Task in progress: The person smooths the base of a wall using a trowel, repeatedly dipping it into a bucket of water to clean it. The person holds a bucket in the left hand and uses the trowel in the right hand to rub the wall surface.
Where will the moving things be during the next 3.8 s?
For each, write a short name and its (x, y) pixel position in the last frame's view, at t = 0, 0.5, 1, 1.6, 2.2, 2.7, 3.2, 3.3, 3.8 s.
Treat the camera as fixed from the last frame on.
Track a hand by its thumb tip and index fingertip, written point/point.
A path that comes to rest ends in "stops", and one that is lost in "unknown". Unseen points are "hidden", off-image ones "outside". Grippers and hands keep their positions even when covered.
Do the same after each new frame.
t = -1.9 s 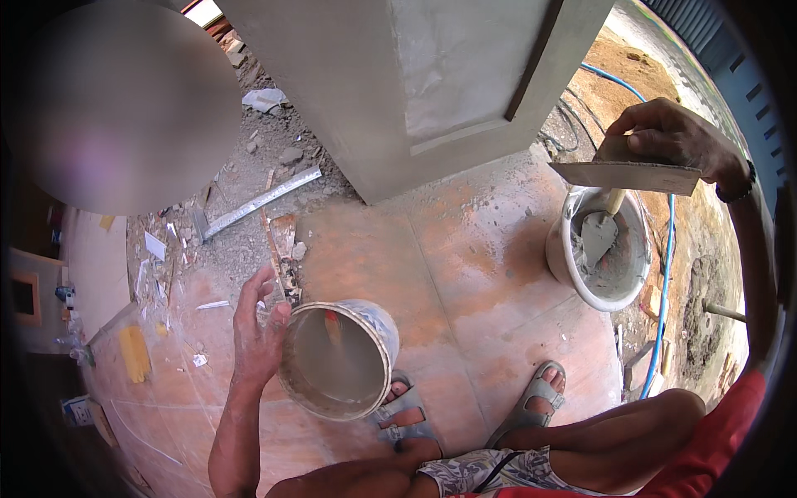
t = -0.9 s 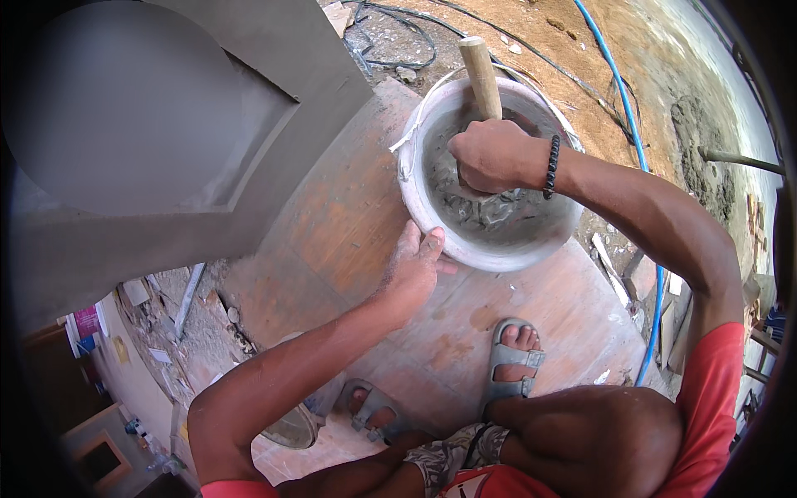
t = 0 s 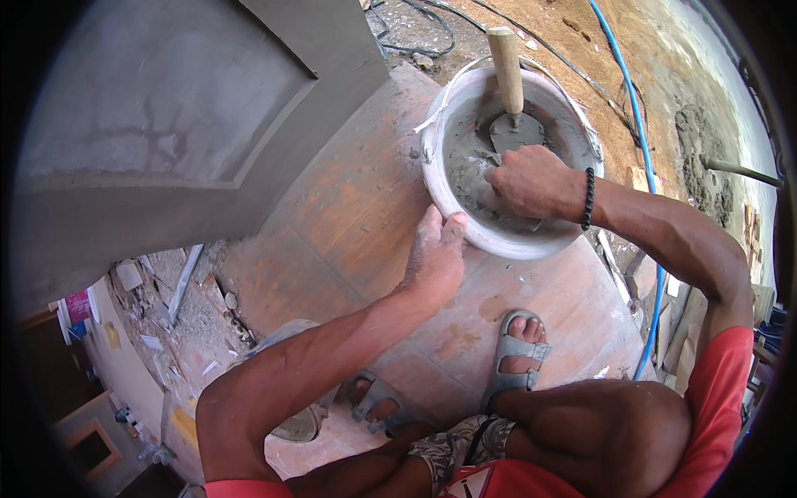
flat rectangular steel trowel with wooden handle: (517, 212) (577, 176) (363, 232) (331, 203) (283, 162) (329, 182) (308, 167) (288, 165) (337, 166)
left hand: (462, 210)/(465, 206) (374, 208)/(367, 197) (223, 360)/(212, 339) (256, 382)/(235, 359) (258, 383)/(238, 360) (262, 384)/(240, 361) stops
right hand: (511, 189)/(514, 185) (579, 145)/(561, 152) (384, 213)/(364, 213) (340, 197)/(327, 204) (299, 165)/(281, 178) (343, 179)/(323, 182) (325, 161)/(306, 171) (305, 156)/(284, 170) (349, 164)/(331, 168)

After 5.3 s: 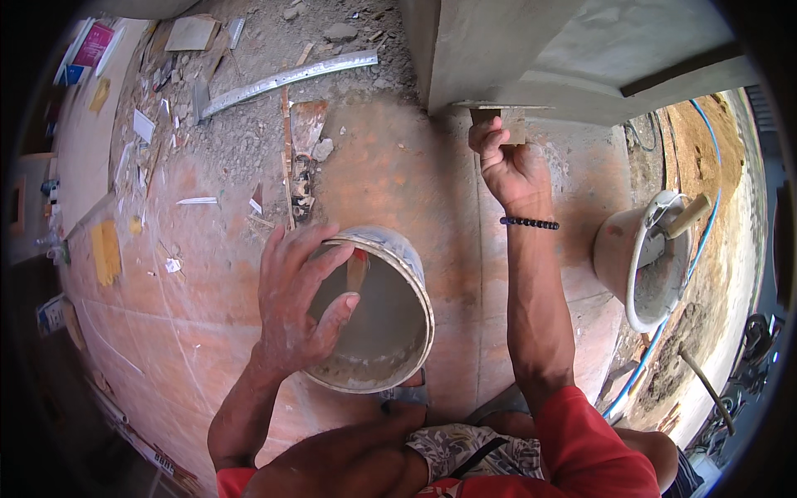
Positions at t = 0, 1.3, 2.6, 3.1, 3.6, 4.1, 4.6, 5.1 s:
flat rectangular steel trowel with wooden handle: (498, 111) (557, 130) (516, 148) (525, 111) (499, 150) (558, 102) (475, 148) (483, 117)
right hand: (512, 122)/(492, 112) (566, 144)/(535, 118) (529, 159)/(511, 145) (542, 127)/(517, 108) (515, 159)/(493, 146) (581, 124)/(547, 92) (488, 158)/(469, 145) (497, 130)/(474, 113)

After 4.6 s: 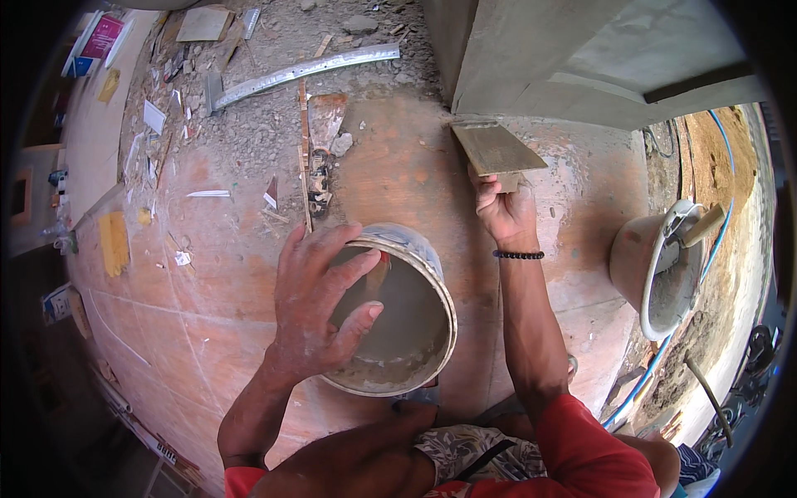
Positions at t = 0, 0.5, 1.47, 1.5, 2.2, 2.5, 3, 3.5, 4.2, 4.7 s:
flat rectangular steel trowel with wooden handle: (497, 148) (508, 117) (541, 126) (549, 123) (555, 133) (614, 176) (567, 139) (583, 184) (523, 113) (567, 147)
left hand: (379, 308)/(369, 255) (379, 306)/(372, 256) (376, 305)/(362, 252) (375, 304)/(362, 253) (374, 300)/(364, 252) (369, 302)/(356, 255) (371, 299)/(352, 253) (365, 296)/(346, 249) (364, 305)/(347, 256) (369, 310)/(348, 258)
right hand: (509, 159)/(491, 144) (521, 131)/(498, 113) (554, 140)/(535, 124) (562, 139)/(541, 122) (563, 144)/(552, 131) (624, 189)/(606, 170) (574, 149)/(565, 136) (599, 199)/(589, 173) (526, 118)/(540, 115) (577, 149)/(587, 137)

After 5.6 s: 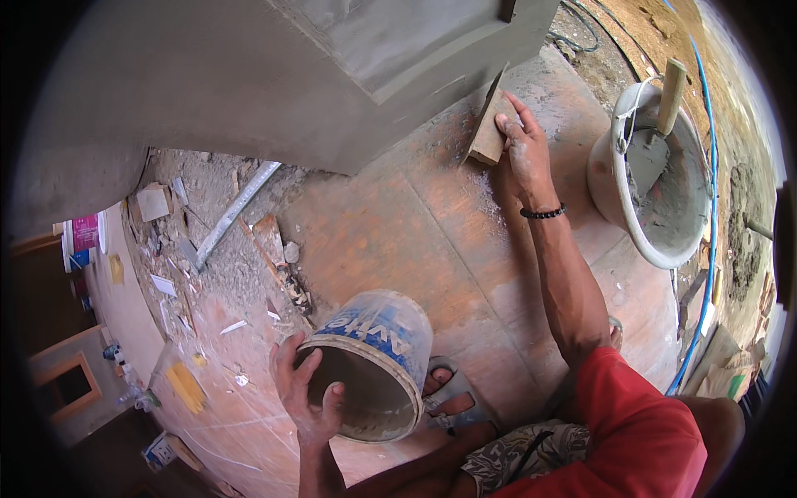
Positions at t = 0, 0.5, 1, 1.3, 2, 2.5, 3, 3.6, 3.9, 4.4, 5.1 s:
flat rectangular steel trowel with wooden handle: (487, 121) (388, 217) (447, 112) (440, 179) (384, 211) (468, 108) (456, 183) (528, 78) (515, 59) (476, 134) (467, 135)
left hand: (344, 384)/(318, 350) (342, 382)/(316, 350) (340, 381)/(314, 351) (339, 384)/(313, 353) (339, 385)/(314, 353) (342, 385)/(318, 355) (343, 387)/(318, 354) (335, 384)/(309, 352) (335, 389)/(308, 356) (332, 390)/(305, 355) (326, 391)/(298, 356)
right hand: (496, 117)/(500, 96) (395, 214)/(392, 185) (460, 113)/(470, 93) (451, 181)/(454, 152) (395, 211)/(396, 181) (481, 105)/(485, 84) (476, 178)/(466, 148) (540, 78)/(542, 57) (529, 63)/(537, 45) (488, 137)/(488, 110) (487, 132)/(486, 105)

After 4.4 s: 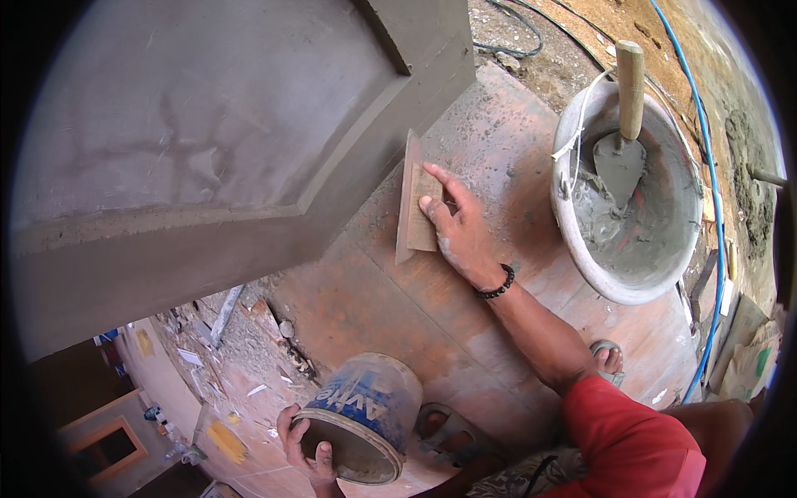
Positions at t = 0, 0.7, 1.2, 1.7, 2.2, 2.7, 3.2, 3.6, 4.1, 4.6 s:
flat rectangular steel trowel with wooden handle: (417, 198) (408, 203) (400, 161) (469, 221) (476, 117) (359, 278) (363, 194) (366, 266) (337, 291) (342, 258)
left hand: (328, 446)/(306, 419) (323, 448)/(300, 420) (325, 446)/(302, 421) (328, 440)/(307, 418) (343, 434)/(316, 409) stops
right hand: (429, 200)/(427, 167) (428, 195)/(424, 161) (415, 167)/(414, 137) (491, 214)/(466, 193) (487, 111)/(491, 92) (364, 271)/(367, 246) (375, 197)/(390, 161) (373, 265)/(377, 230) (347, 295)/(345, 259) (349, 260)/(351, 227)

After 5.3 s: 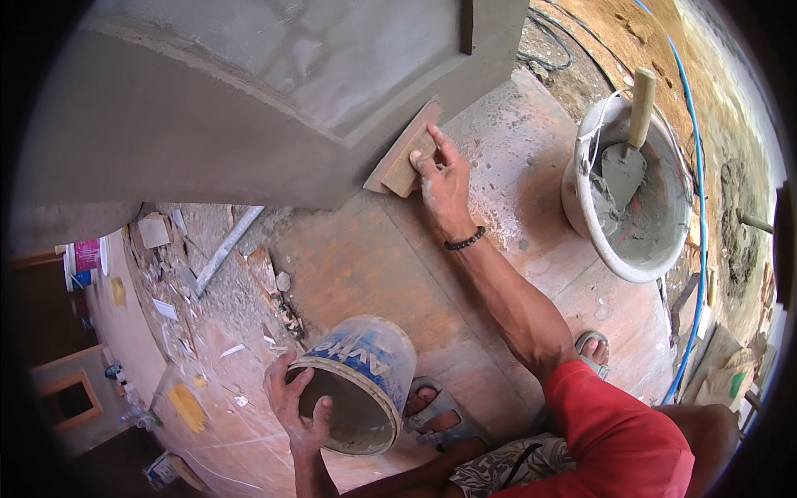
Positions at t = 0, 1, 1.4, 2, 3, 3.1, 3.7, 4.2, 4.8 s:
flat rectangular steel trowel with wooden handle: (403, 152) (403, 216) (464, 105) (417, 204) (448, 174) (444, 161) (435, 217) (480, 233) (524, 218)
left hand: (331, 397)/(308, 371) (331, 402)/(307, 373) (331, 401)/(307, 372) (334, 401)/(312, 375) (343, 402)/(320, 371) (343, 402)/(320, 370) (340, 400)/(316, 371) (409, 186)/(417, 179) (415, 193)/(401, 147)
right hand: (416, 156)/(428, 130) (410, 219)/(411, 191) (477, 105)/(484, 82) (427, 206)/(429, 178) (463, 165)/(457, 141) (457, 153)/(456, 128) (451, 214)/(440, 184) (506, 228)/(489, 197) (551, 218)/(536, 183)

